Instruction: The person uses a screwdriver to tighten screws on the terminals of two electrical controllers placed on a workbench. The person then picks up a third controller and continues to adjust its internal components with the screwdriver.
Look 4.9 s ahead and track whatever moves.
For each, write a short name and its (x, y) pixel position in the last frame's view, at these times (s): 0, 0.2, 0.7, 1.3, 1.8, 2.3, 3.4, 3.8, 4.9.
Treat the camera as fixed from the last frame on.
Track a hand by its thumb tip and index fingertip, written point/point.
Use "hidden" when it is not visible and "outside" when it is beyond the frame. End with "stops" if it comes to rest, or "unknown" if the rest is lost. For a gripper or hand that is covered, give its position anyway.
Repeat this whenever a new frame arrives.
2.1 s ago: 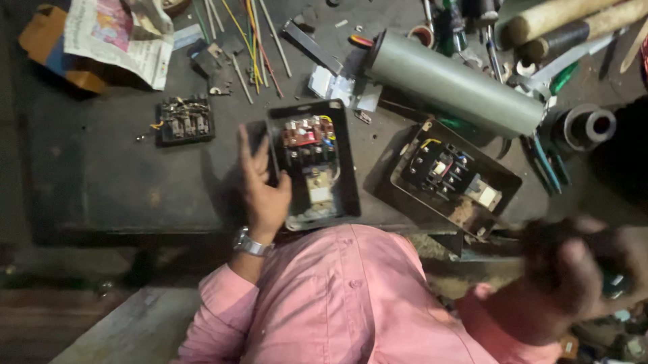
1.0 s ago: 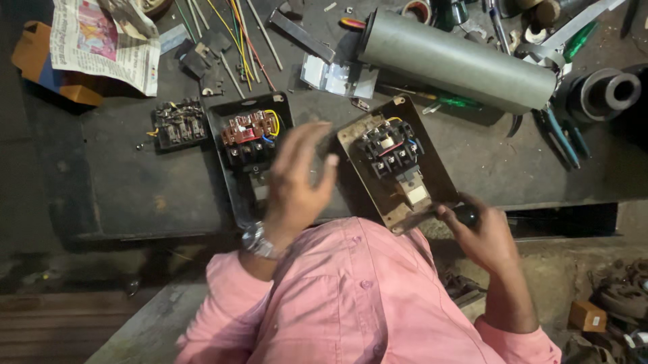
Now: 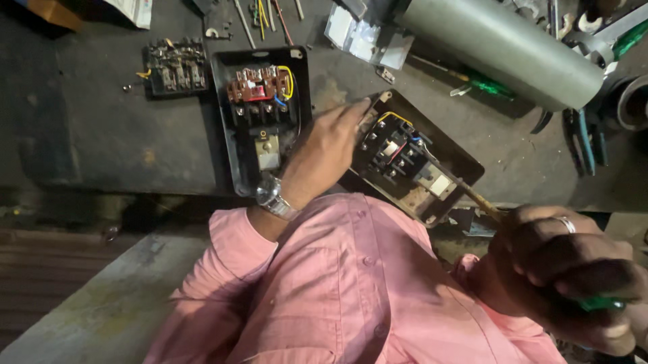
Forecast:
rusty controller box with black contactor: (412, 158) (417, 160) (417, 160) (413, 159) (408, 155) (405, 155) (382, 135) stops
long green-handled screwdriver: (494, 210) (501, 215) (499, 212) (483, 188) (455, 155) (426, 155) hidden hidden hidden
left hand: (351, 122)/(365, 97) (317, 103)/(328, 84) (333, 120)/(333, 95) (384, 141)/(374, 94) (351, 135)/(378, 94) (353, 137)/(381, 97) (511, 187)/(527, 146) (516, 185)/(530, 159) (497, 224)/(518, 168)
right hand: (618, 321)/(569, 280) (635, 325)/(578, 288) (602, 312)/(575, 293) (583, 241)/(535, 227) (539, 181)/(507, 178) (459, 173)/(448, 178) (425, 154)/(426, 139) (433, 169)/(429, 152) (471, 169)/(444, 158)

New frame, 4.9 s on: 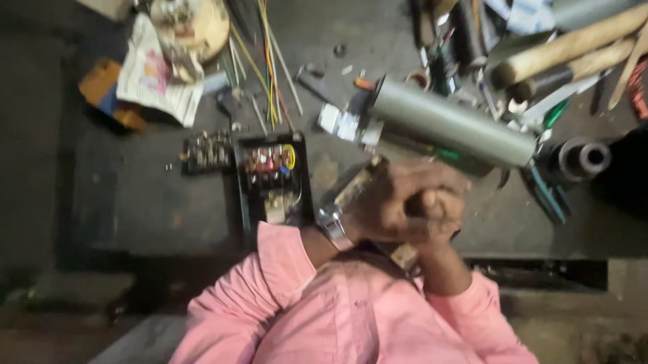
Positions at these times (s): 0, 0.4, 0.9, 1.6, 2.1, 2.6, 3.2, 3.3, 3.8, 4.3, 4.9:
rusty controller box with black contactor: (364, 190) (364, 190) (388, 215) (374, 213) (370, 213) (368, 214) (363, 218) (366, 201) (366, 201) (366, 201) (380, 213)
long green-handled screwdriver: hidden (428, 217) (410, 216) (394, 206) (385, 209) (384, 210) (391, 211) (396, 210) hidden hidden (414, 223)
left hand: (444, 227)/(454, 187) (369, 194)/(357, 163) (365, 218)/(352, 177) (360, 216)/(348, 178) (360, 220)/(347, 177) (360, 220)/(347, 179) (368, 211)/(354, 174) (382, 207)/(365, 169) (468, 248)/(456, 209) (474, 247)/(472, 197) (371, 211)/(351, 173)
right hand: (432, 199)/(413, 195) (523, 237)/(491, 245) (463, 225)/(461, 240) (434, 194)/(437, 211) (429, 201)/(426, 209) (430, 193)/(419, 197) (446, 212)/(431, 225) (455, 209)/(431, 222) (486, 254)/(486, 219) (487, 209)/(467, 206) (496, 229)/(476, 235)

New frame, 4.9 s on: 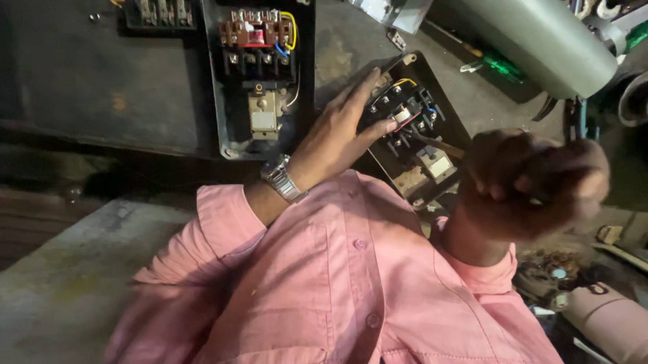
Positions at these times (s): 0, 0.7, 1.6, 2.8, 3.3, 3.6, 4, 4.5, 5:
rusty controller box with black contactor: (413, 131) (403, 125) (407, 128) (399, 131) (393, 130) (392, 131) (390, 131) (396, 132) (400, 134)
long green-handled screwdriver: (461, 154) (422, 137) (425, 143) (450, 164) (412, 153) (400, 149) (402, 150) (400, 163) (406, 151)
right hand: (592, 184)/(546, 184) (498, 156)/(469, 170) (464, 174)/(446, 170) (596, 222)/(531, 190) (515, 178)/(476, 170) (477, 167)/(462, 175) (477, 167)/(456, 175) (418, 213)/(404, 193) (481, 167)/(456, 178)

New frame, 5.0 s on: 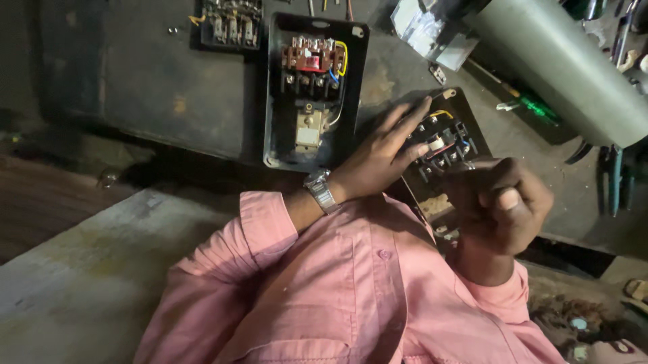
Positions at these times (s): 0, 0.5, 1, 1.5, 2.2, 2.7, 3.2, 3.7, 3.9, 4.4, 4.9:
rusty controller box with black contactor: (441, 160) (450, 160) (456, 160) (458, 159) (461, 157) (464, 157) (464, 159) (465, 162) (473, 161) (459, 161) (460, 160)
long green-handled screwdriver: (449, 175) (499, 192) (516, 217) (504, 220) (490, 220) (494, 218) (485, 216) (484, 218) (490, 222) (492, 212) (487, 211)
left hand: (424, 150)/(425, 99) (428, 145)/(430, 99) (435, 165)/(429, 100) (433, 179)/(434, 98) (434, 178)/(437, 94) (438, 179)/(439, 96) (439, 180)/(437, 97) (441, 184)/(449, 100) (450, 190)/(465, 99) (448, 180)/(468, 96) (445, 180)/(462, 97)
right hand: (521, 193)/(494, 203) (611, 223)/(566, 220) (619, 261)/(596, 260) (592, 285)/(569, 279) (508, 259)/(506, 222) (503, 253)/(506, 221) (501, 266)/(493, 224) (496, 252)/(496, 228) (500, 250)/(500, 224) (501, 253)/(501, 226) (506, 262)/(491, 222)

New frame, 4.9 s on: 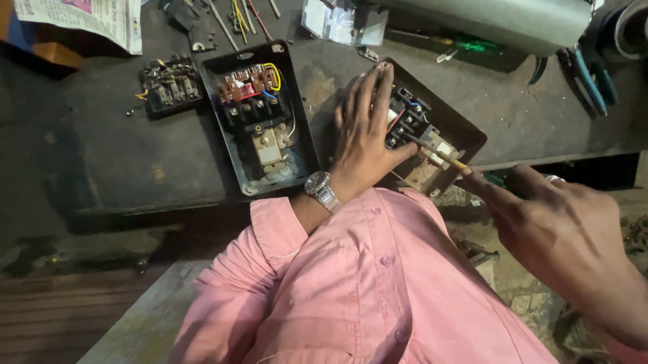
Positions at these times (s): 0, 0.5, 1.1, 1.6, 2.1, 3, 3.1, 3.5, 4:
long green-handled screwdriver: (462, 167) (461, 164) (468, 166) (466, 164) (467, 157) (470, 160) (477, 161) (492, 161) (480, 167)
left hand: (415, 151)/(385, 70) (413, 149)/(391, 78) (420, 148)/(397, 74) (420, 144)/(400, 74) (420, 142)/(401, 74) (429, 142)/(409, 69) (430, 140)/(409, 68) (432, 139)/(410, 68) (427, 134)/(403, 72)
right hand: (499, 212)/(471, 176) (494, 209)/(470, 173) (493, 207)/(483, 177) (489, 210)/(476, 177) (490, 195)/(475, 166) (488, 190)/(481, 160) (500, 200)/(489, 169) (539, 201)/(544, 194) (526, 210)/(546, 199)

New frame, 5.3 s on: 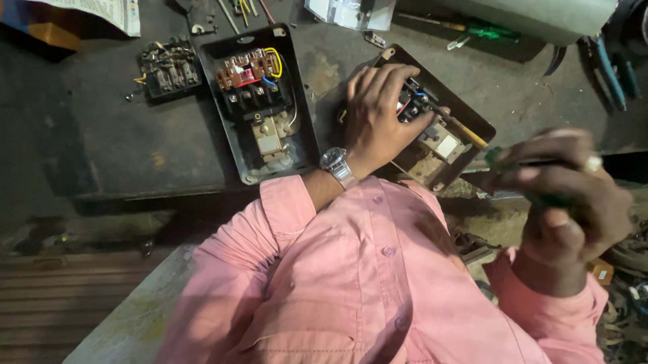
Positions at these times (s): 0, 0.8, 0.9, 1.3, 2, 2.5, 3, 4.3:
long green-handled screwdriver: (482, 145) (476, 133) (473, 136) (501, 144) (498, 171) (494, 168) (481, 144) (516, 157)
left hand: (434, 112)/(414, 70) (433, 106)/(411, 68) (434, 107)/(411, 68) (430, 111)/(417, 66) (437, 147)/(440, 79) (437, 145)/(437, 73) (433, 140)/(437, 71) (350, 107)/(353, 105)
right hand: (548, 201)/(525, 175) (605, 208)/(536, 193) (604, 215)/(532, 194) (633, 224)/(576, 197) (635, 225)/(574, 215) (605, 221)/(561, 218) (574, 209)/(526, 216) outside/(606, 215)

